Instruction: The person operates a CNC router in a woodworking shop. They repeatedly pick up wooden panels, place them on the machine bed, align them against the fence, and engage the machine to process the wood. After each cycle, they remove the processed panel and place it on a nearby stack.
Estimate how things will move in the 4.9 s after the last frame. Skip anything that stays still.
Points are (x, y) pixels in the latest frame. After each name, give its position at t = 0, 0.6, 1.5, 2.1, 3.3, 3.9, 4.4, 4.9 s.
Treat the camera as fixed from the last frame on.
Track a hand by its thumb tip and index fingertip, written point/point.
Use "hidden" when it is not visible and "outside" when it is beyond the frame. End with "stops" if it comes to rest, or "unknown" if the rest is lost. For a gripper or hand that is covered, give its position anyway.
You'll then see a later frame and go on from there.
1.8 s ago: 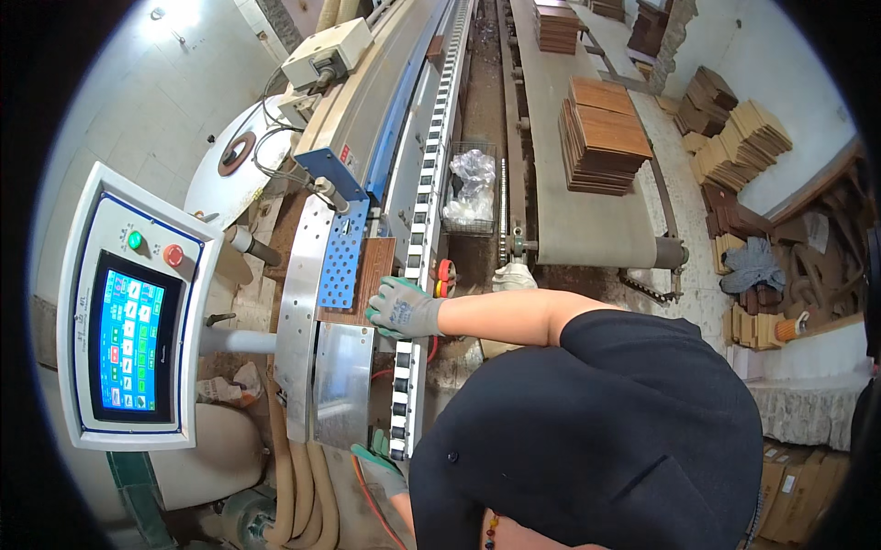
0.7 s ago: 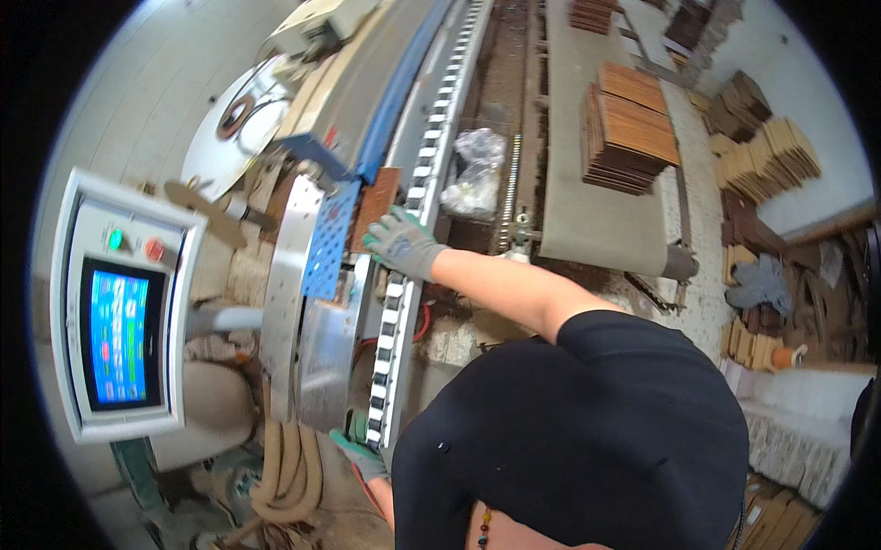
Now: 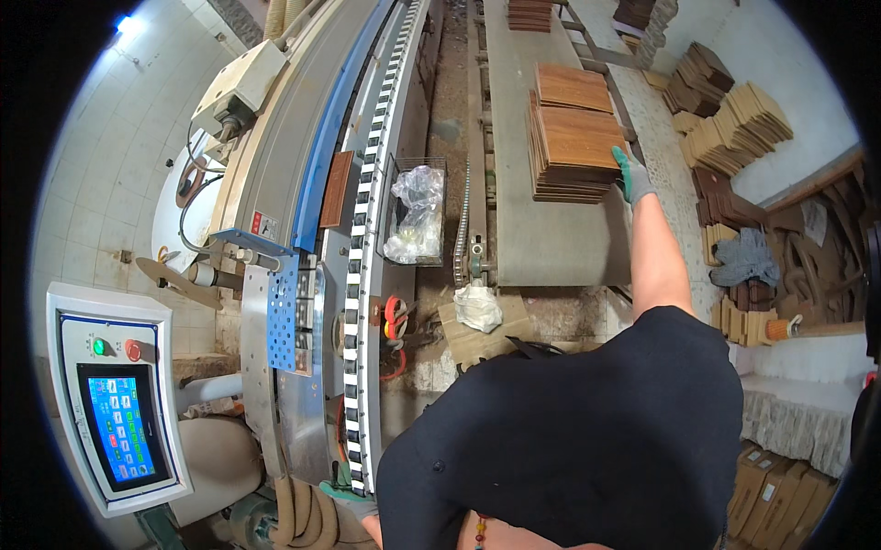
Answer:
brown wooden panel: (581, 137) (559, 182) (317, 383) (311, 388) (376, 44) stops
stack of brown wooden panels: (571, 179) (571, 179) (571, 179) (571, 179) (571, 179) (575, 157) (575, 165) (576, 172)
brown wooden panel: hidden (581, 135) (581, 135) (581, 135) (581, 135) (578, 143) (577, 151) (577, 153)
left hand: (316, 477)/(332, 460) (322, 482)/(339, 466) (367, 407)/(334, 392) (356, 415)/(324, 406) (397, 270)/(369, 247) (535, 138)/(534, 156) (543, 147)/(554, 159) (546, 150)/(558, 163)
right hand: (613, 145)/(618, 142) (599, 217)/(590, 206) (365, 382)/(383, 389) (465, 332)/(466, 339) (573, 245)/(562, 251) (617, 150)/(608, 148) (609, 163)/(598, 162) (616, 166)/(603, 166)

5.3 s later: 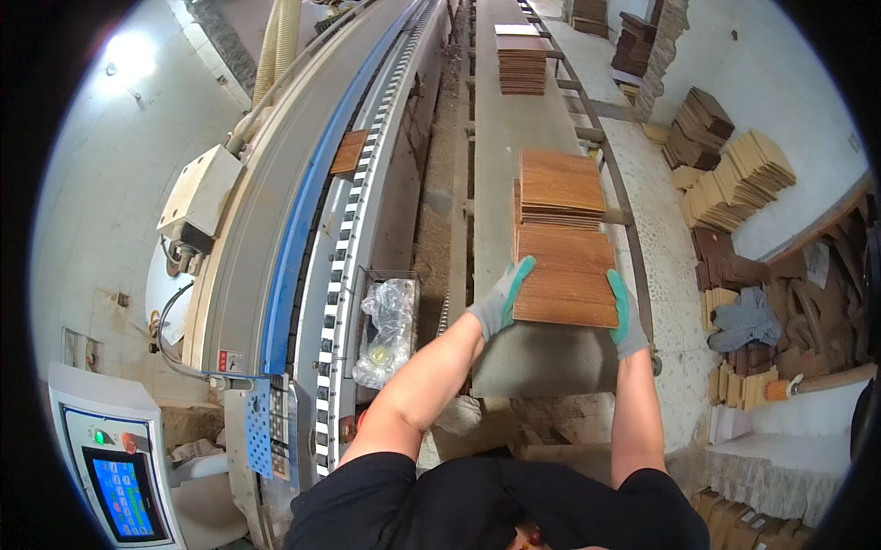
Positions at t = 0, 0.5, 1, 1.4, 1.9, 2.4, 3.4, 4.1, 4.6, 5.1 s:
stack of brown wooden panels: (566, 280) (452, 395) outside outside outside (288, 549) stops
brown wooden panel: (566, 275) (439, 418) outside outside outside (284, 496) (265, 457) (198, 530) stops
left hand: (531, 258)/(540, 261) (416, 401)/(398, 365) outside/(300, 548) outside/(292, 549) outside outside outside/(293, 547) outside/(285, 547) outside outside
right hand: (610, 275)/(600, 266) (520, 365)/(513, 336) (301, 527)/(291, 500) (286, 536)/(288, 514) (330, 508)/(326, 494) (326, 425)/(319, 410) (325, 425)/(306, 416) (288, 533)/(296, 515) (319, 506)/(320, 480) (325, 437)/(320, 421)

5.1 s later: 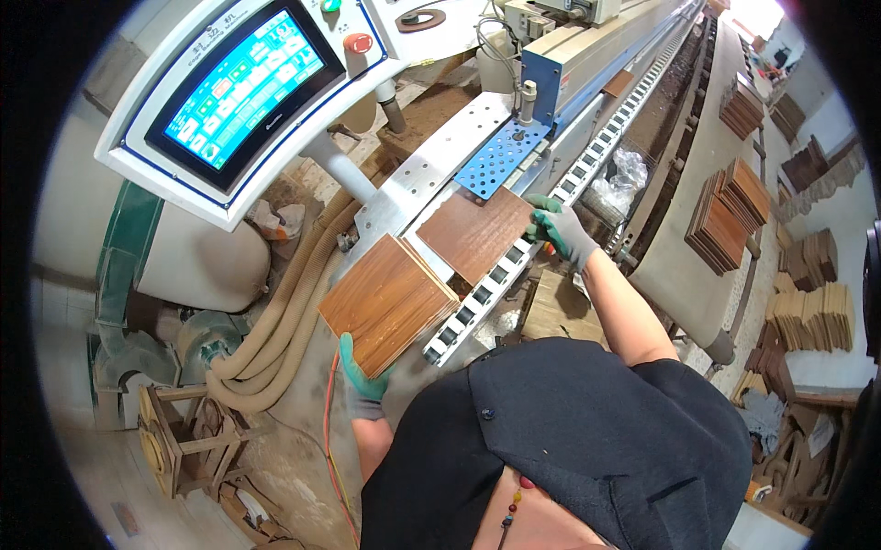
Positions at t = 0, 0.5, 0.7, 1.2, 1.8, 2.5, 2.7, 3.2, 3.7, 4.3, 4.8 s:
brown wooden panel: (476, 232) (472, 212) (506, 198) (541, 177) (567, 159) (650, 114) stops
brown wooden panel: (384, 302) (388, 298) (407, 293) hidden hidden hidden (563, 302) (501, 263) (474, 221) (533, 198) (540, 193)
left hand: (356, 344)/(361, 320) (389, 350)/(355, 323) (389, 356)/(345, 328) unknown
right hand: (531, 212)/(525, 201) (463, 279)/(460, 255) (460, 281)/(456, 257) (470, 263)/(466, 244) (499, 229)/(495, 208) (493, 226)/(492, 226) (440, 274)/(435, 260) (528, 240)/(518, 234) (514, 219)/(516, 191) (466, 272)/(464, 249) (464, 273)/(462, 249)

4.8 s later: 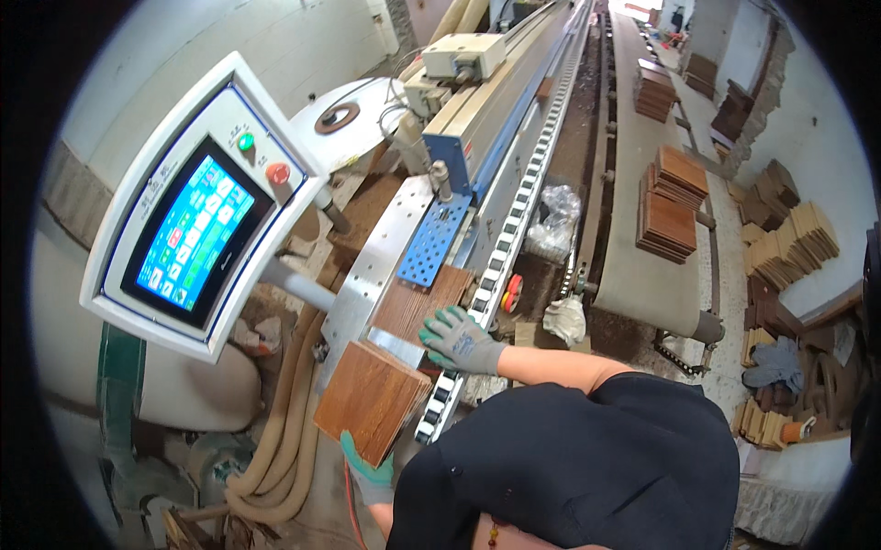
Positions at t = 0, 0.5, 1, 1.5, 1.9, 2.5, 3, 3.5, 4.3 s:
brown wooden panel: (421, 304) (414, 299) (447, 257) (485, 209) (534, 136) stops
brown wooden panel: (369, 401) (365, 394) (366, 390) (371, 394) (379, 401) (443, 329) (427, 322) (425, 316) (414, 309)
left hand: (353, 437)/(353, 418) (348, 436)/(354, 420) (341, 437)/(353, 418) (374, 434)/(345, 416) (370, 438)/(343, 419) (343, 433)/(354, 413) (344, 434)/(353, 415) unknown
right hand: (433, 355)/(425, 334) (436, 351)/(428, 331) (454, 305)/(446, 287) (476, 250)/(472, 235) (408, 366)/(412, 357) (478, 299)/(472, 288) (449, 325)/(439, 303) (428, 359)/(421, 335) (429, 358)/(423, 336)

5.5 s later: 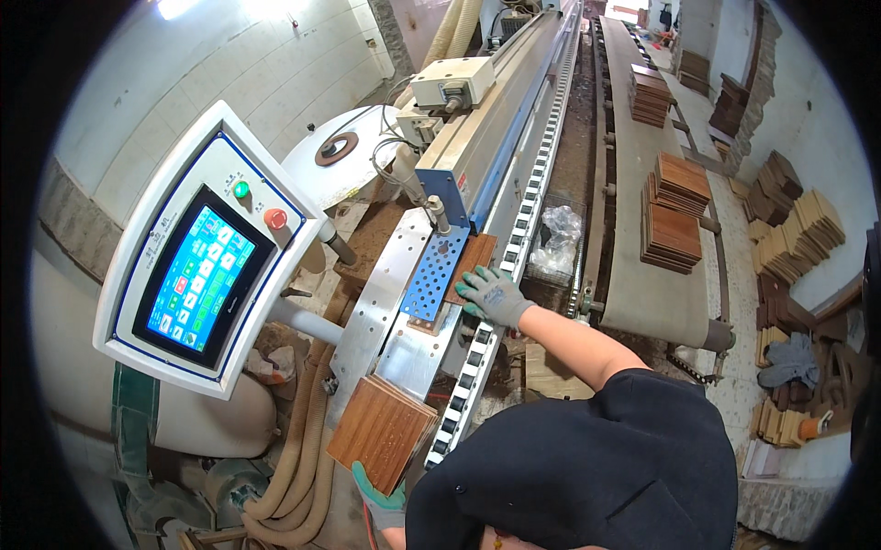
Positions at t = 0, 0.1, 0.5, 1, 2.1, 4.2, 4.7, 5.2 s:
brown wooden panel: (468, 269) (473, 259) (492, 227) (492, 227) (492, 227) hidden hidden hidden
brown wooden panel: (379, 433) (379, 433) (376, 445) (392, 440) (408, 359) (512, 191) stops
brown wooden panel: hidden hidden hidden (369, 441) (381, 429) (383, 422) (423, 377) (423, 337)
left hand: (356, 464)/(361, 449) (355, 463)/(361, 448) (357, 460)/(360, 443) (360, 459)/(367, 445) (360, 461)/(370, 441) (356, 452)/(366, 436) (363, 454)/(373, 439) (362, 452)/(374, 436)
right hand: (466, 308)/(460, 286) (471, 294)/(465, 274) (440, 349)/(441, 341) (437, 370)/(437, 350) (440, 380)/(432, 361) (432, 358)/(430, 344) (458, 350)/(454, 337) (469, 317)/(458, 294)

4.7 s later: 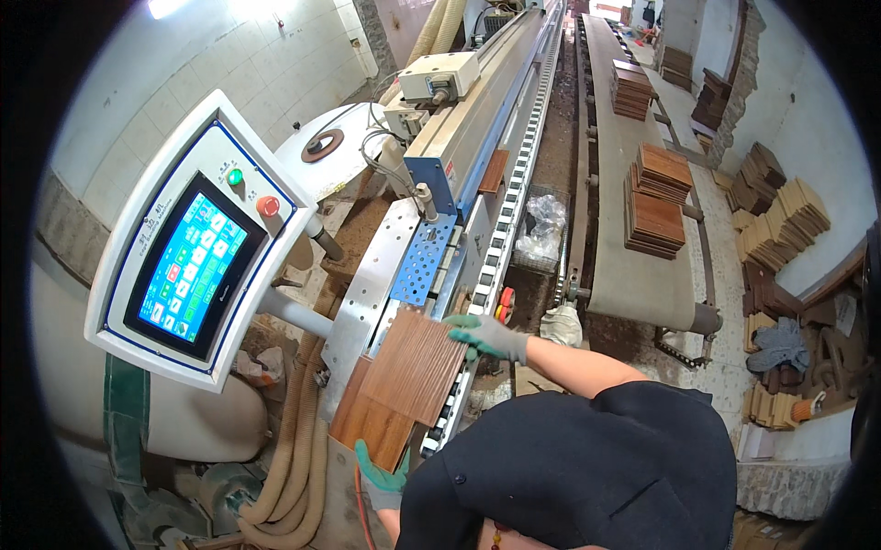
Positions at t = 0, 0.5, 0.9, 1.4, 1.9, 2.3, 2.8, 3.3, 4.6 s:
stack of brown wooden panels: (369, 425) (379, 414) (378, 413) (379, 412) (381, 412) (378, 415) (378, 415) (381, 412) (385, 408)
brown wooden panel: (414, 364) (414, 325) (417, 322) (417, 322) (410, 327) (424, 317) (439, 282) (466, 231) (496, 147)
brown wooden panel: (368, 423) (377, 414) (377, 413) (378, 412) (380, 413) (375, 415) (377, 415) (380, 412) (420, 321)
right hand: (449, 335)/(444, 324) (458, 304)/(446, 283) (431, 374)/(422, 355) (431, 374)/(421, 358) (435, 374)/(423, 357) (428, 373)/(421, 358) (443, 336)/(433, 318) (467, 265)/(459, 250) (452, 336)/(443, 314)

